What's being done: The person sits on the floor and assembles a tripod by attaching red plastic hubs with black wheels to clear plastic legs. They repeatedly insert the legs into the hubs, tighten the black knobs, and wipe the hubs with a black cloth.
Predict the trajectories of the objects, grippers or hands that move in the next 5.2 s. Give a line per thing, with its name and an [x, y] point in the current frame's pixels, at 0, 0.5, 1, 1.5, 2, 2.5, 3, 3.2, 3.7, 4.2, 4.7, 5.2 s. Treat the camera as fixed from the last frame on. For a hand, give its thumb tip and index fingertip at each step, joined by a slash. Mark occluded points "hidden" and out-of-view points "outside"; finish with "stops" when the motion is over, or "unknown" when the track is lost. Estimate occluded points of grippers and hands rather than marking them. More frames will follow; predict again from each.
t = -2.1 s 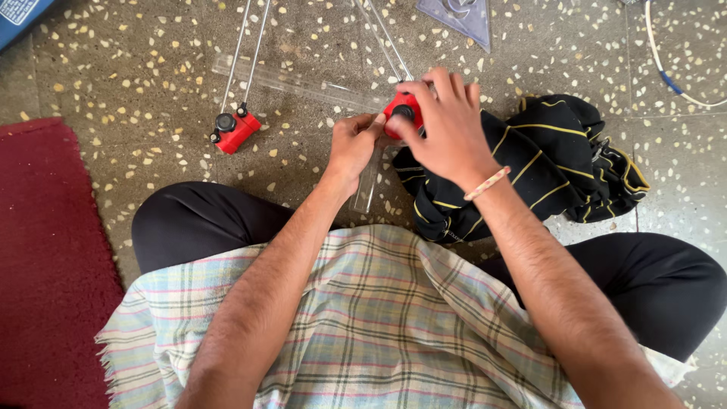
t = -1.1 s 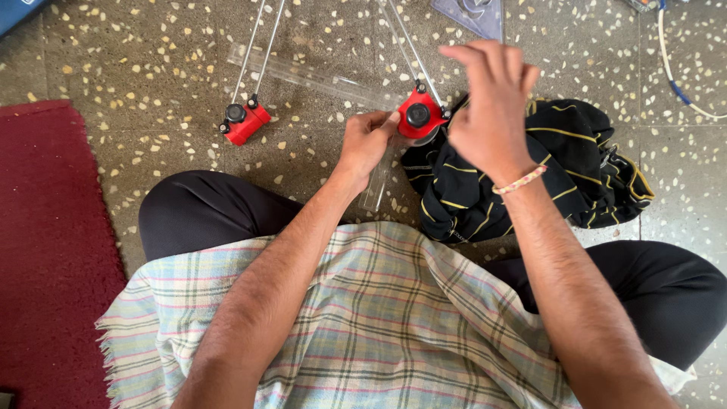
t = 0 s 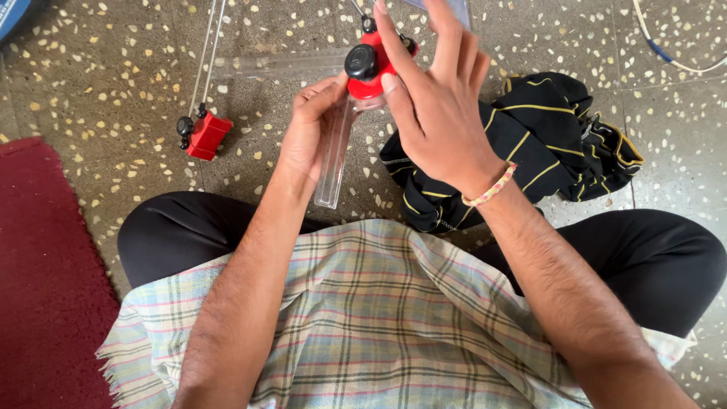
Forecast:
red drafter hub on metal rods: [373, 66] [401, 61] [397, 73] [376, 107] [368, 110] [357, 109] [350, 117] [342, 122] [366, 137] stops
clear L-shaped ruler: [309, 62] [314, 65] [314, 66] [321, 87] [312, 85] [308, 87] [292, 92] [280, 97] [288, 108] stops
round black knob: [361, 62] [367, 60] [371, 71] [386, 105] [422, 141] [425, 133] [419, 118] [415, 118] [394, 116] [357, 104] [375, 97] [366, 102]
black cloth with yellow stripes: [520, 150] [520, 150] [520, 150] [520, 150] [520, 150] [504, 149] [503, 150] [505, 149] [499, 148] [501, 150] [500, 150] [506, 151]
left hand: [342, 77]/[363, 81] [348, 74]/[371, 76] [351, 87]/[364, 97] [367, 110]/[377, 124] [365, 110]/[373, 117] [359, 106]/[367, 116] [345, 115]/[346, 122] [342, 115]/[325, 126] [385, 107]/[397, 104] [346, 99]/[354, 96] [373, 108]/[374, 92] [370, 107]/[360, 111]
right hand: [390, 86]/[384, 35] [427, 73]/[414, 18] [405, 67]/outside [392, 103]/outside [432, 85]/[434, 81] [436, 137]/[436, 127] [428, 111]/[427, 107] [425, 111]/[425, 105] [404, 112]/[403, 105] [392, 133]/[398, 115] [387, 107]/[391, 102] [385, 129]/[379, 117]

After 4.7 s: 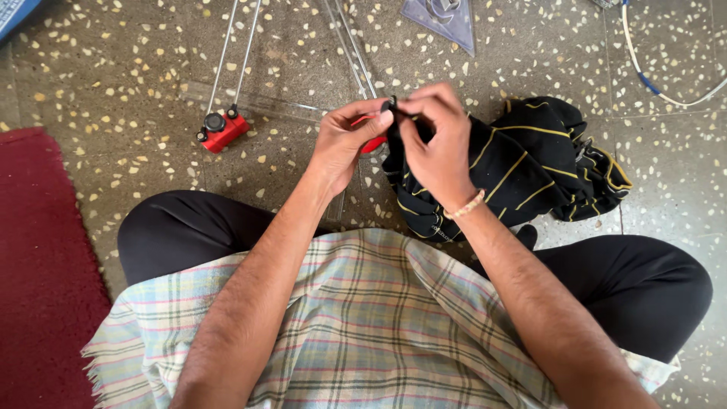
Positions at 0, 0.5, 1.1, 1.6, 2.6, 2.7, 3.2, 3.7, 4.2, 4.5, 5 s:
round black knob: [389, 108] [379, 113] [394, 114] [370, 99] [387, 116] [383, 114] [391, 119] [394, 119] [395, 114] [394, 114] [384, 104]
black cloth with yellow stripes: [508, 166] [514, 168] [520, 169] [522, 168] [519, 169] [519, 168] [515, 170] [513, 168] [515, 167] [516, 166] [526, 166]
left hand: [385, 118]/[387, 103] [383, 117]/[372, 120] [386, 115]/[395, 105] [372, 111]/[367, 96] [379, 113]/[388, 119] [381, 111]/[394, 120] [394, 125]/[390, 118] [407, 131]/[395, 108] [394, 120]/[400, 122] [397, 130]/[395, 113] [388, 123]/[382, 96]
right hand: [401, 119]/[404, 114] [397, 139]/[392, 128] [412, 119]/[411, 107] [367, 160]/[366, 153] [387, 142]/[401, 103] [387, 146]/[397, 105] [396, 140]/[405, 110] [394, 144]/[399, 118] [403, 132]/[407, 109] [400, 131]/[410, 103] [426, 112]/[420, 106]

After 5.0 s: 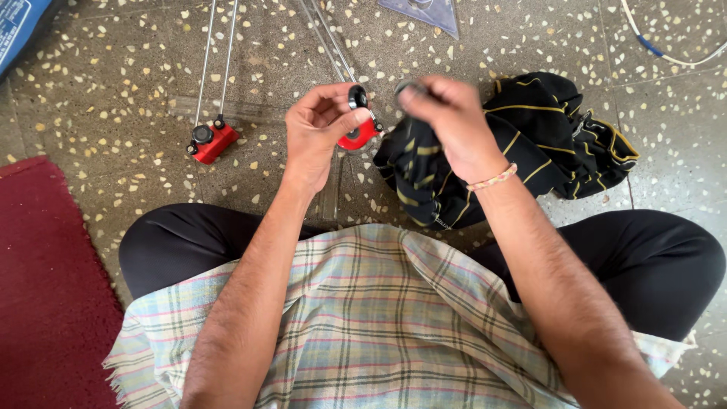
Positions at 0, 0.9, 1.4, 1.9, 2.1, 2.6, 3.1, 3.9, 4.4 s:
red drafter hub on metal rods: [358, 134] [358, 134] [358, 134] [358, 134] [358, 134] [332, 137] [331, 123] [292, 124] [289, 121]
round black knob: [357, 98] [359, 121] [426, 78] stops
black cloth with yellow stripes: [509, 148] [499, 147] [497, 150] [502, 149] [500, 149] [499, 150] [493, 148] [473, 137] [483, 141]
left hand: [364, 117]/[355, 90] [372, 131]/[353, 107] [346, 120]/[344, 109] [351, 160]/[312, 128] [339, 162]/[315, 120] [346, 165]/[335, 121] [362, 142]/[343, 109] [306, 91]/[363, 95] [301, 93]/[355, 103]
right hand: [401, 102]/[396, 97] [399, 128]/[385, 123] [420, 127]/[413, 115] [372, 131]/[388, 124] [374, 129]/[387, 122] [370, 124]/[380, 122] [388, 100]/[386, 99] [351, 124]/[358, 104] [347, 153]/[346, 123]

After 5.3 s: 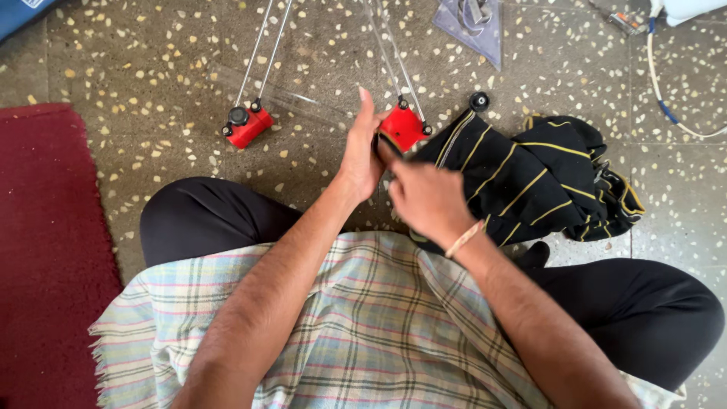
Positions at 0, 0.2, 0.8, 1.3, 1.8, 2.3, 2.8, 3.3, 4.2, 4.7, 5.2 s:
red drafter hub on metal rods: [401, 128] [399, 131] [402, 136] [403, 133] [401, 133] [405, 129] [406, 133] [416, 123] [413, 127] [418, 125] [416, 131]
left hand: [358, 94]/[404, 112] [357, 94]/[400, 114] [351, 94]/[410, 118] [357, 95]/[408, 119] [362, 98]/[412, 118] [368, 104]/[404, 122] [381, 109]/[396, 118] [404, 118]/[412, 110] [393, 113]/[405, 108] [403, 118]/[410, 113] [402, 118]/[407, 134]
right hand: [400, 175]/[397, 155] [405, 165]/[398, 143] [405, 170]/[388, 137] [411, 176]/[396, 137] [416, 182]/[404, 136] [411, 177]/[394, 134] [406, 184]/[394, 145] [451, 155]/[424, 147] [436, 144]/[440, 138] [436, 137]/[418, 124] [427, 150]/[419, 156]

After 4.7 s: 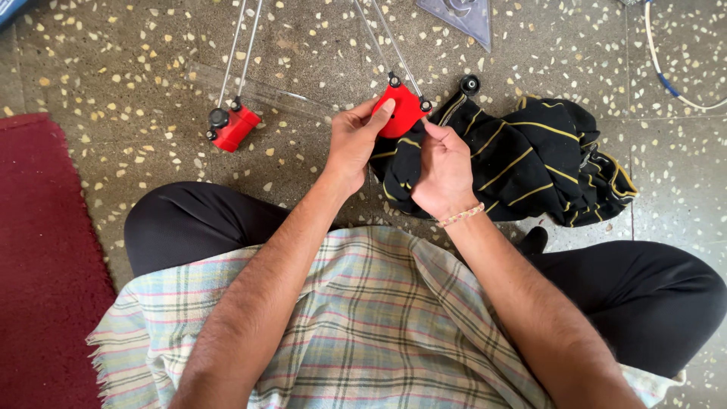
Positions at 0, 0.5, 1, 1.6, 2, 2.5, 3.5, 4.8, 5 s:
red drafter hub on metal rods: [399, 111] [397, 119] [388, 129] [388, 129] [388, 129] [388, 129] hidden [401, 128] [399, 132]
black cloth with yellow stripes: [508, 159] [503, 162] [509, 164] [508, 159] [511, 159] [509, 165] [510, 163] [524, 155] [528, 157]
small flat black washer: hidden hidden [356, 123] [362, 143] [366, 136] hidden hidden [397, 198] [397, 198]
left hand: [388, 106]/[396, 100] [388, 107]/[394, 123] [297, 66]/[370, 54] [307, 74]/[389, 71] [317, 71]/[396, 69] [332, 76]/[376, 90] [408, 131]/[405, 126] [401, 148]/[372, 114] [397, 155]/[372, 120]
right hand: [423, 124]/[403, 112] [415, 138]/[407, 145] [406, 137]/[402, 130] [368, 161]/[367, 151] [378, 158]/[373, 144] [416, 129]/[415, 127] [426, 145]/[429, 125] [490, 95]/[502, 77] [459, 93]/[473, 81]

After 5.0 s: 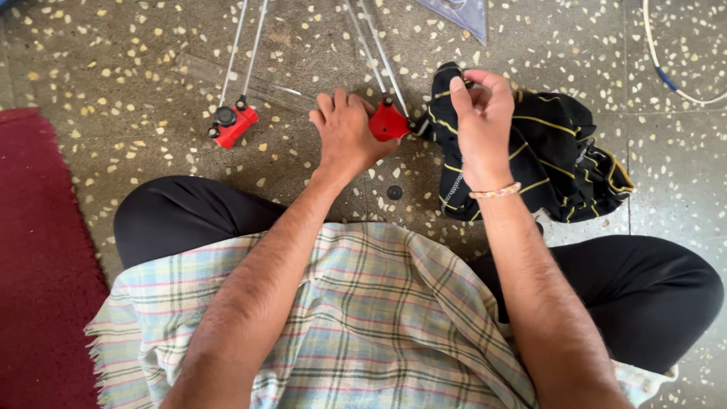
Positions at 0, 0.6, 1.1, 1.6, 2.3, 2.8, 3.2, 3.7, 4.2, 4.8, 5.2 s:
red drafter hub on metal rods: [389, 123] [365, 110] [345, 121] [340, 118] [341, 121] [348, 129] [352, 126] [349, 130] [359, 124] [369, 119] [354, 109]
black cloth with yellow stripes: [523, 150] [507, 147] [496, 147] [502, 149] [504, 147] [504, 152] [509, 152] [503, 154] [502, 150] [509, 152] [502, 149]
left hand: [392, 148]/[367, 113] [359, 64]/[396, 85] [321, 72]/[391, 79] [326, 67]/[398, 82] [312, 65]/[383, 73] [309, 69]/[386, 88] [312, 74]/[382, 95] [307, 59]/[374, 96] [302, 69]/[392, 81] [313, 72]/[387, 88] [319, 63]/[382, 67]
right hand: [453, 85]/[468, 72] [499, 62]/[519, 41] [391, 131]/[417, 60] [364, 135]/[399, 69] [356, 140]/[380, 71] [362, 153]/[391, 81] [362, 154]/[391, 85] [355, 153]/[389, 76] [351, 180]/[385, 101] [368, 145]/[410, 77] [413, 139]/[400, 122]

